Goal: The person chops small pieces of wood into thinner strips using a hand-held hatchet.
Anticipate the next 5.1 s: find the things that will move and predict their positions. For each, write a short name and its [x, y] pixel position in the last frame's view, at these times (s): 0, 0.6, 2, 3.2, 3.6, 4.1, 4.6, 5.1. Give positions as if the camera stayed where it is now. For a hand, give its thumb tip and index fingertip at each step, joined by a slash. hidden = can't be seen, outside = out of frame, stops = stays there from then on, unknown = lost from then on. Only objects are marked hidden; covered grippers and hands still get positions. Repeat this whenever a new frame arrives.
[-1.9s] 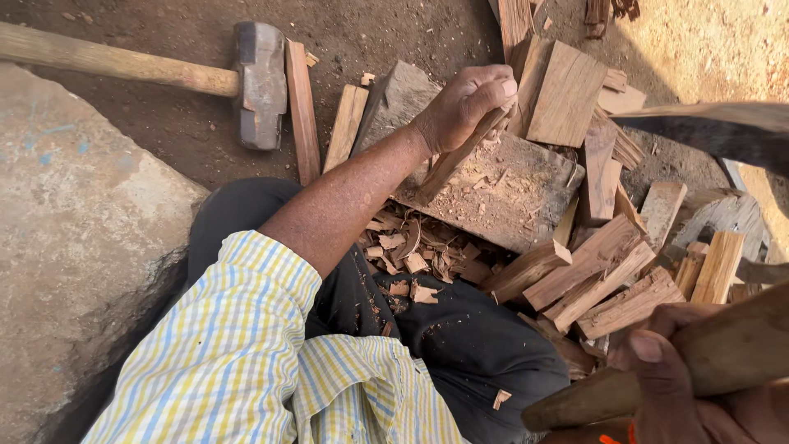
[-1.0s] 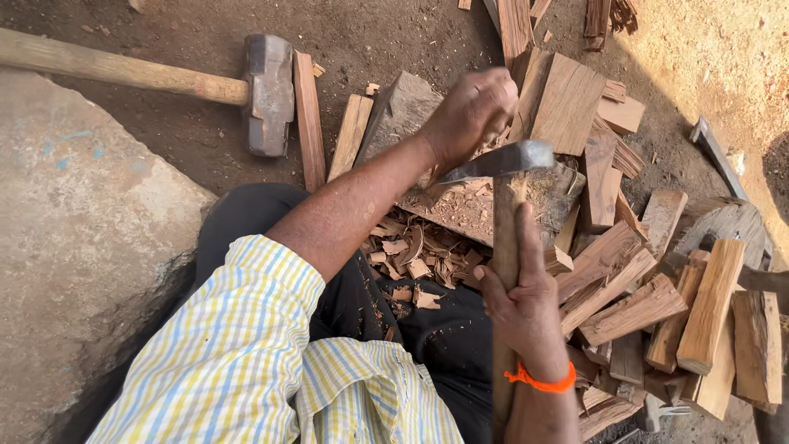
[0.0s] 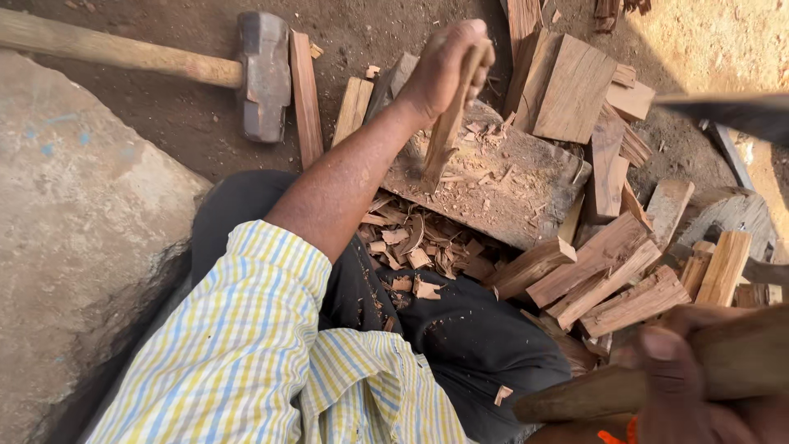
hatchet (adze) with wooden handle: [758, 345] [741, 312] [491, 220] [492, 235] [616, 248] [614, 232] [591, 231] [565, 232]
narrow wood piece: [451, 117] [464, 143] [460, 124] [470, 132] [478, 139] stops
left hand: [477, 35]/[487, 67] [517, 84]/[511, 105] [502, 49]/[504, 78] [519, 88]/[506, 79] [527, 82]/[521, 101] [525, 92]/[519, 108] [524, 96]/[515, 111] [519, 88]/[513, 100]
right hand: [655, 329]/[673, 335] [588, 308]/[746, 289] [466, 273]/[512, 207] [470, 277]/[513, 217] [544, 294]/[645, 251] [542, 282]/[640, 228] [524, 277]/[607, 221] [516, 282]/[585, 221]

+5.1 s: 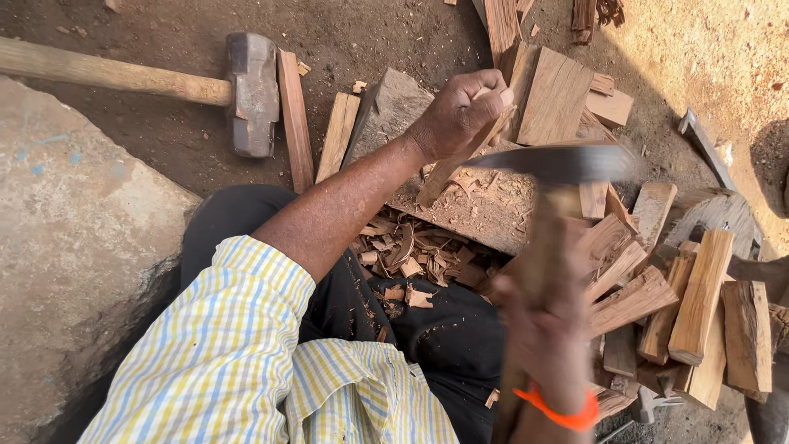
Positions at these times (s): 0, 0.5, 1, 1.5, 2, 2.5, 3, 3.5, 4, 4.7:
hatchet (adze) with wooden handle: [551, 234] [562, 234] [595, 246] [577, 248] [566, 233] [523, 233] [492, 235] [533, 225] [506, 232] [496, 240]
narrow wood piece: [462, 152] [457, 142] [459, 142] [459, 138] [459, 145] [461, 138] [456, 139] [452, 140] [451, 132] [452, 124]
left hand: [502, 97]/[498, 109] [491, 88]/[496, 98] [491, 93]/[492, 101] [482, 73]/[494, 77] [498, 92]/[490, 106] [481, 83]/[482, 91] [481, 84]/[481, 92] [487, 66]/[483, 86] [478, 55]/[475, 71] [476, 50]/[480, 68]
right hand: [506, 284]/[569, 223] [515, 292]/[589, 232] [533, 292]/[631, 246] [522, 297]/[602, 250] [517, 285]/[599, 235] [485, 278]/[537, 228] [467, 275]/[505, 222] [493, 281]/[553, 226] [476, 277]/[521, 224] [472, 289]/[510, 233]

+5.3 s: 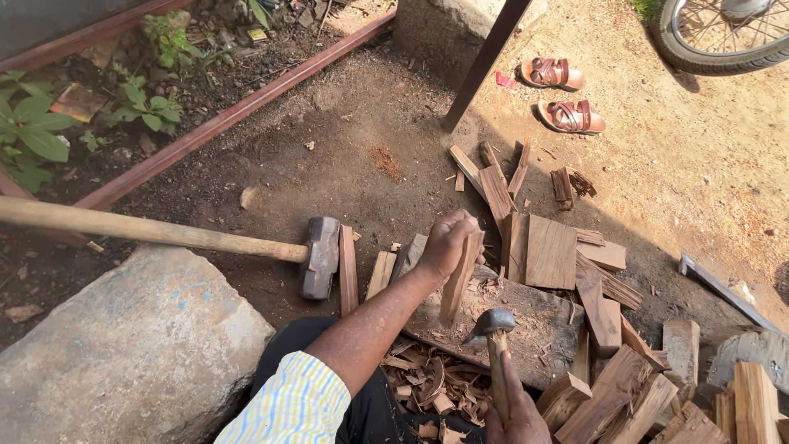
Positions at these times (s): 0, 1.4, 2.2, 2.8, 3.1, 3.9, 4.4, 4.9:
hatchet (adze) with wooden handle: [498, 358] [485, 310] [490, 290] [566, 282] [516, 275] [667, 288] [651, 290] [621, 277]
narrow wood piece: [460, 279] [446, 230] [447, 236] [448, 239] [446, 241] stops
left hand: [473, 222]/[474, 231] [469, 182]/[474, 192] [469, 190]/[471, 192] [478, 198]/[477, 201] [476, 196]/[478, 199] [481, 202]/[480, 205] [477, 201]/[479, 204] [473, 193]/[474, 197]
right hand: [486, 404]/[512, 350] [479, 356]/[490, 295] [476, 330]/[498, 268] [532, 330]/[589, 273] [494, 315]/[532, 250] [580, 347]/[664, 294] [573, 344]/[613, 297] [557, 331]/[637, 289]

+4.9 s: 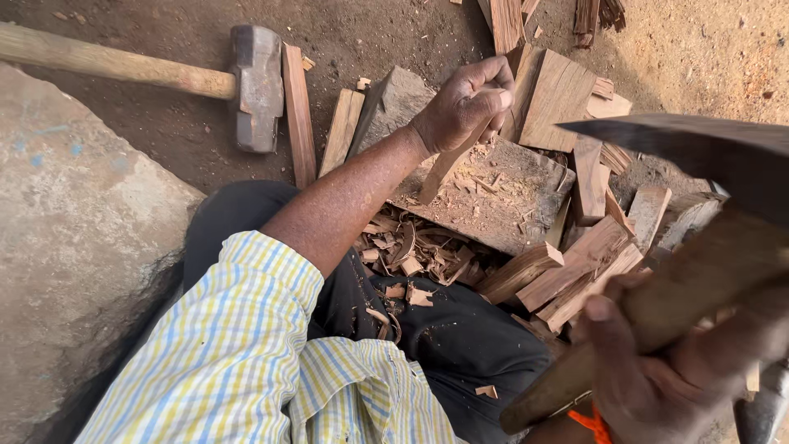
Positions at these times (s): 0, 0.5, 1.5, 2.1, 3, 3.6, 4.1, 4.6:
hatchet (adze) with wooden handle: [715, 261] [675, 255] [481, 247] [525, 221] [520, 229] [512, 232] [498, 238] [492, 232]
narrow wood piece: [452, 149] [454, 145] [472, 148] [467, 150] [466, 157] [463, 155] [459, 141] [459, 160]
left hand: [507, 98]/[503, 103] [504, 88]/[499, 93] [513, 91]/[511, 89] [514, 93]/[511, 111] [515, 109]/[512, 123] [513, 102]/[509, 117] [487, 70]/[488, 88] [513, 103]/[503, 119]
right hand: [595, 302]/[741, 284] [570, 306]/[675, 271] [467, 283]/[500, 221] [494, 270]/[547, 201] [497, 270]/[543, 211] [496, 276]/[535, 218] [492, 274]/[531, 216] [486, 280]/[530, 217]

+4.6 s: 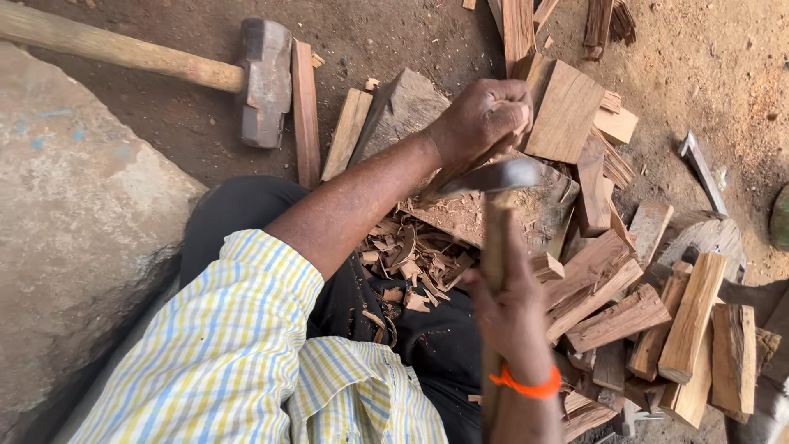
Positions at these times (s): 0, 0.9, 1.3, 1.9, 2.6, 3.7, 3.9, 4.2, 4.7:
hatchet (adze) with wooden handle: [498, 237] [563, 243] [572, 245] [475, 238] [501, 254] [653, 271] [514, 233] [631, 271] [591, 256]
narrow wood piece: [469, 163] [470, 142] [466, 137] [466, 135] [463, 140] [473, 151] [468, 154] [471, 156] [467, 146]
left hand: [527, 110]/[515, 125] [520, 85]/[512, 102] [511, 69]/[506, 89] [508, 73]/[505, 88] [525, 88]/[496, 59] [526, 98]/[511, 114] [525, 99]/[513, 116] [525, 100]/[505, 117] [515, 84]/[500, 104]
right hand: [490, 285]/[538, 224] [506, 282]/[560, 227] [513, 283]/[585, 233] [464, 278]/[502, 219] [473, 283]/[518, 233] [563, 299]/[688, 257] [489, 268]/[543, 203] [536, 301]/[639, 261] [522, 288]/[603, 236]

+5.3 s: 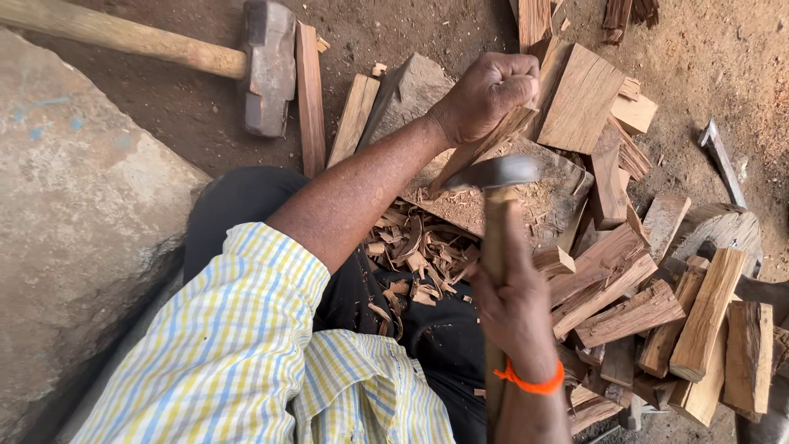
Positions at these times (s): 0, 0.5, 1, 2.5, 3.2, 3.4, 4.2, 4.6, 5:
hatchet (adze) with wooden handle: [497, 232] [486, 236] [483, 235] [507, 254] [623, 247] [566, 231] [606, 248] [590, 240] [591, 238]
left hand: [534, 85]/[517, 104] [524, 69]/[512, 89] [519, 67]/[506, 87] [545, 84]/[516, 64] [542, 112]/[537, 118] [544, 115]/[538, 121] [545, 112]/[538, 117] [539, 101]/[533, 107] [538, 98]/[529, 105]
right hand: [492, 271]/[532, 214] [489, 275]/[538, 215] [473, 266]/[496, 210] [476, 278]/[524, 230] [549, 293]/[654, 240] [532, 272]/[623, 211] [526, 269]/[597, 213] [527, 278]/[611, 220] [534, 278]/[619, 220]

